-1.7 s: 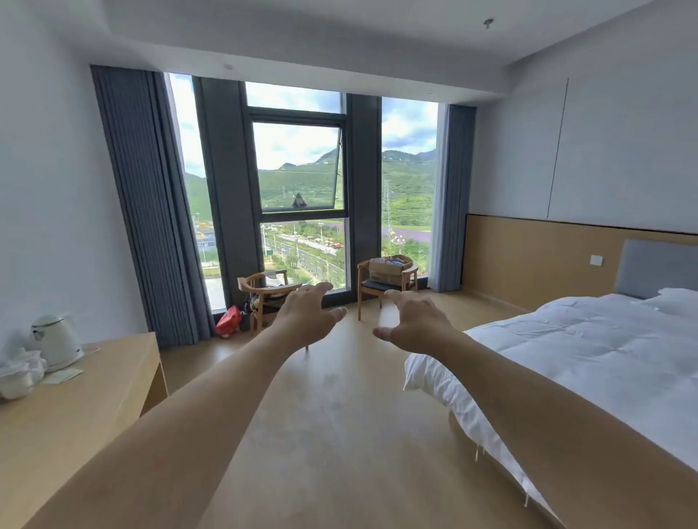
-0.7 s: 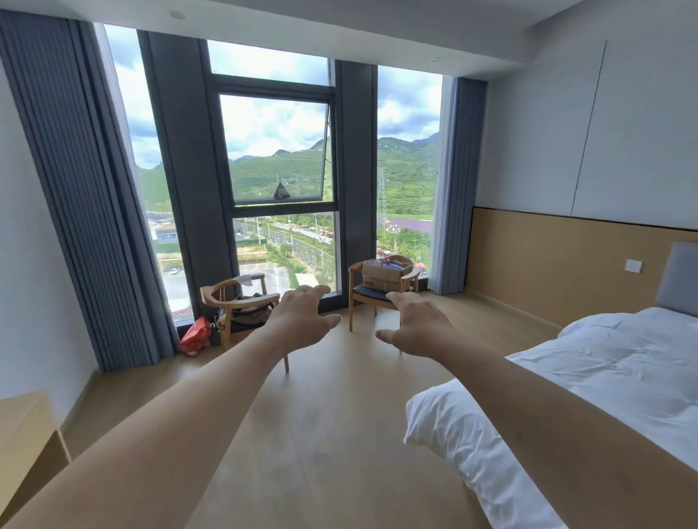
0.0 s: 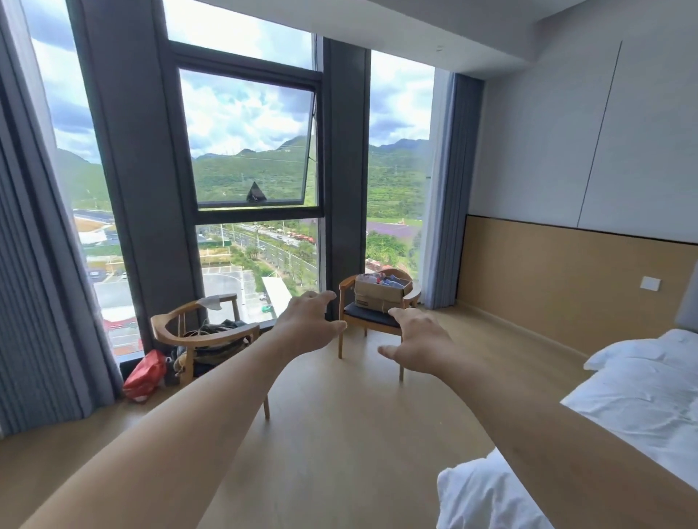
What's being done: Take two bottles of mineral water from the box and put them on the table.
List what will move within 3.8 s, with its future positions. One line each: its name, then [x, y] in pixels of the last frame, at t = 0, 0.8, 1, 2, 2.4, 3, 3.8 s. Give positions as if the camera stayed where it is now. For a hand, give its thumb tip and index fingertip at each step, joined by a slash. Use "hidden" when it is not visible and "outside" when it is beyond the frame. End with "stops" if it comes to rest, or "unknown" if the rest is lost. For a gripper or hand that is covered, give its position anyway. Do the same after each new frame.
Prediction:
left hand: [344, 322]/[333, 291] [344, 254]/[340, 242] [351, 241]/[346, 229] [355, 232]/[354, 225] [363, 240]/[362, 235] [375, 253]/[374, 252] [372, 275]/[375, 274]
right hand: [377, 346]/[391, 308] [357, 264]/[366, 248] [362, 250]/[370, 237] [361, 235]/[367, 230] [367, 245]/[374, 240] [380, 256]/[386, 255] [367, 278]/[371, 280]

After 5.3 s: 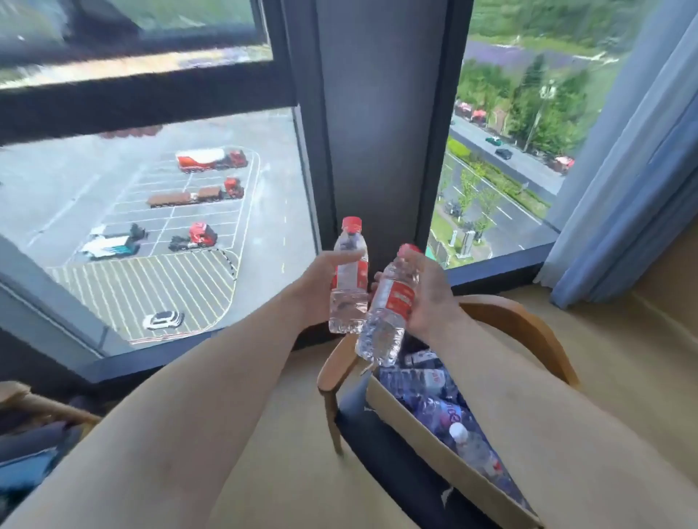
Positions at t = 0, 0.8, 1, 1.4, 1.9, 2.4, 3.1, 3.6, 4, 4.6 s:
red-capped water bottle with red label: [390, 307] outside hidden hidden hidden hidden hidden hidden hidden hidden
left hand: [367, 257]/[365, 267] outside unknown
right hand: [395, 246]/[385, 265] outside unknown

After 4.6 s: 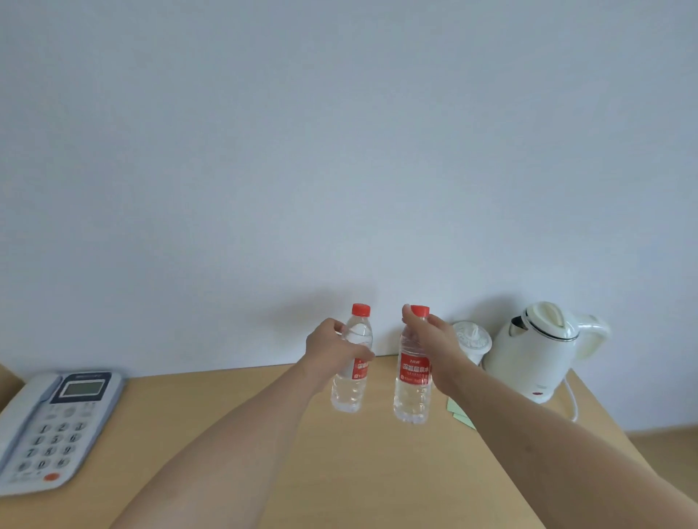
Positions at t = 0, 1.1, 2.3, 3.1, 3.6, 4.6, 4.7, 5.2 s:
red-capped water bottle with red label: [353, 360] [378, 338] [372, 363] hidden hidden hidden hidden hidden
red-capped water bottle with red label: [414, 365] [401, 338] [397, 357] hidden hidden hidden hidden hidden
left hand: [372, 356]/[349, 333] [381, 340]/[375, 323] [434, 315]/[427, 285] outside unknown
right hand: [402, 309]/[402, 326] [391, 333]/[395, 321] [454, 340]/[475, 311] unknown

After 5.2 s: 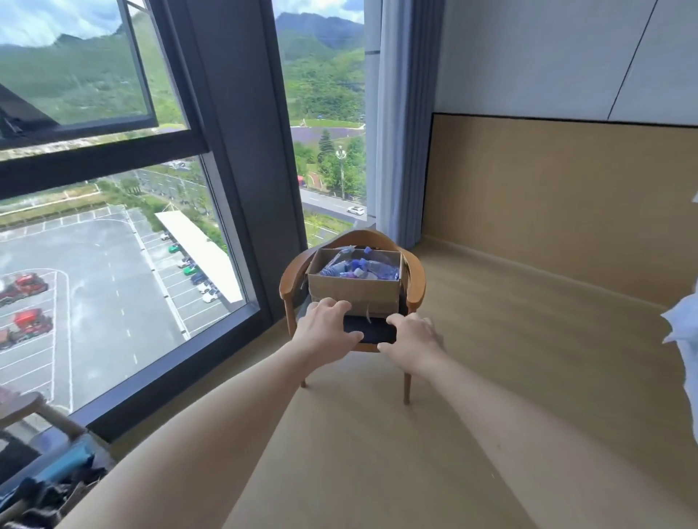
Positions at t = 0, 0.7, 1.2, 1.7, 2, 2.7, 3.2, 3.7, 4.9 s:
clear blue-capped water bottle: hidden [376, 277] [376, 277] [376, 277] [376, 277] [376, 272] [358, 253] [286, 237] outside
clear blue-capped water bottle: hidden [378, 258] [378, 258] [378, 258] [374, 259] [378, 262] [366, 235] [300, 223] outside
left hand: [362, 330]/[347, 303] [328, 241]/[323, 233] [333, 242]/[330, 237] [359, 246]/[354, 247] [368, 259]/[364, 258] [371, 261]/[368, 261] [350, 237]/[354, 239] [290, 217]/[290, 226] outside
right hand: [380, 341]/[387, 318] [342, 252]/[352, 246] [350, 248]/[361, 244] [368, 244]/[375, 242] [374, 259]/[375, 250] [377, 258]/[375, 250] [360, 227]/[366, 225] [290, 209]/[300, 213] outside

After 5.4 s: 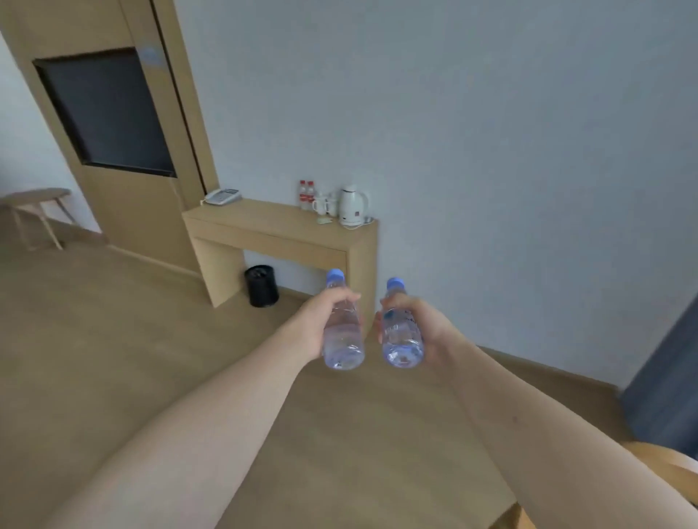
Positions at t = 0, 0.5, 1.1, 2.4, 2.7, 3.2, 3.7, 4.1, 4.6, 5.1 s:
clear blue-capped water bottle: [341, 323] [231, 274] [186, 228] [219, 173] [232, 177] [260, 182] [279, 188] [283, 187] [284, 187] [276, 182]
clear blue-capped water bottle: [400, 326] [269, 269] [216, 224] [234, 176] [244, 179] [273, 188] [288, 189] [290, 189] [290, 188] [284, 183]
left hand: [362, 301]/[357, 308] [243, 257]/[242, 262] [197, 217]/[196, 222] [225, 164]/[224, 169] [239, 168]/[240, 172] [268, 177]/[266, 179] [285, 186]/[281, 186] [288, 186]/[285, 187] [288, 186]/[285, 185] [282, 173]/[283, 171]
right hand: [381, 309]/[385, 315] [253, 259]/[260, 265] [206, 218]/[212, 221] [238, 164]/[235, 175] [248, 167]/[251, 175] [275, 185]/[279, 186] [290, 187]/[294, 186] [292, 187]/[296, 186] [293, 186]/[297, 185] [288, 174]/[295, 171]

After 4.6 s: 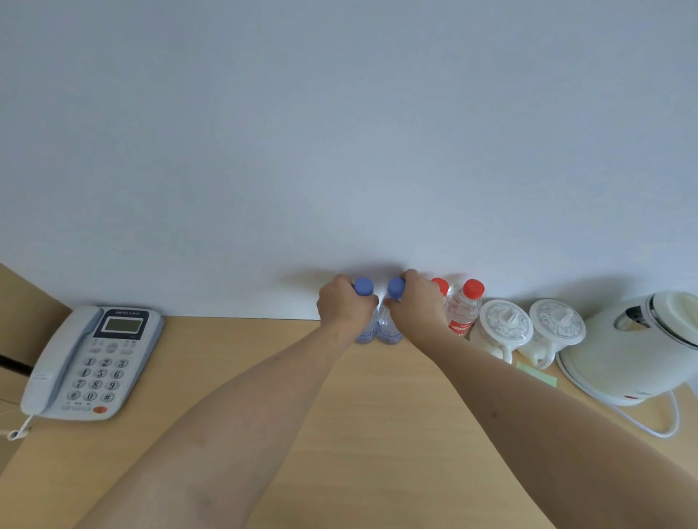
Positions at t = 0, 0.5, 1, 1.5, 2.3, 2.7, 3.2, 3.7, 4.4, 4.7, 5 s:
clear blue-capped water bottle: [364, 313] [354, 325] [354, 325] hidden hidden hidden hidden hidden hidden hidden hidden
left hand: [370, 299]/[355, 296] [370, 287]/[354, 262] [553, 458]/[559, 397] unknown
right hand: [391, 298]/[402, 287] [407, 294]/[422, 265] outside/[649, 490] unknown

